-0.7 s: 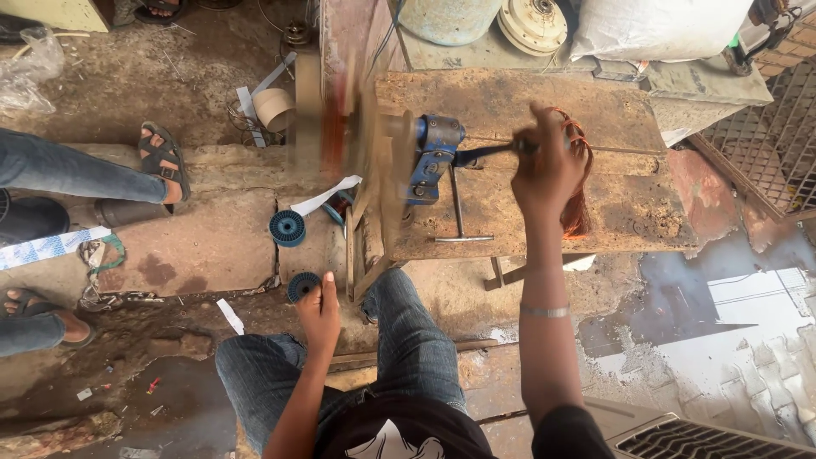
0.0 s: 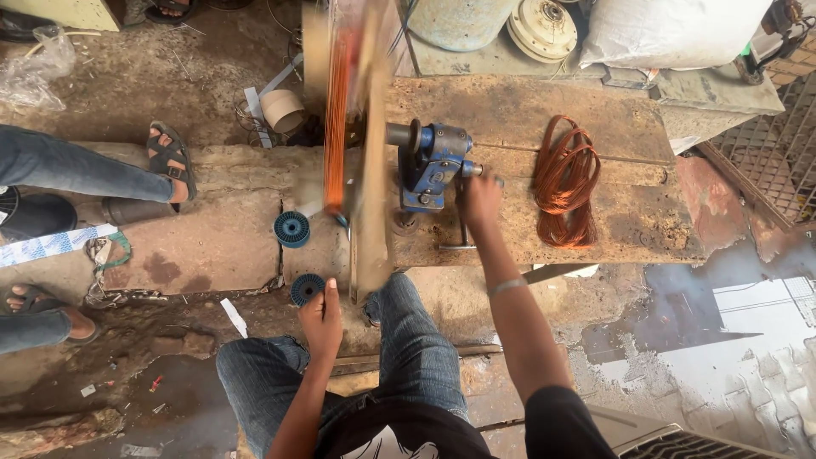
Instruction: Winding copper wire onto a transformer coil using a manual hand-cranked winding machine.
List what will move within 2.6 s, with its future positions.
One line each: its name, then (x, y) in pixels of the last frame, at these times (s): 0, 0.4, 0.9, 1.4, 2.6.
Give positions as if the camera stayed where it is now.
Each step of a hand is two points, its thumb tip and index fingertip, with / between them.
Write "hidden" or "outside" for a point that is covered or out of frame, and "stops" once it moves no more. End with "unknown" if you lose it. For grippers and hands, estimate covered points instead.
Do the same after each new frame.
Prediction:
blue metal crank handle: (469, 182) (481, 212) (494, 126) (470, 179) (480, 139)
right hand: (475, 191)/(467, 173) (500, 220)/(491, 214) (523, 102)/(518, 89) (464, 173)/(467, 173) (482, 124)/(478, 114)

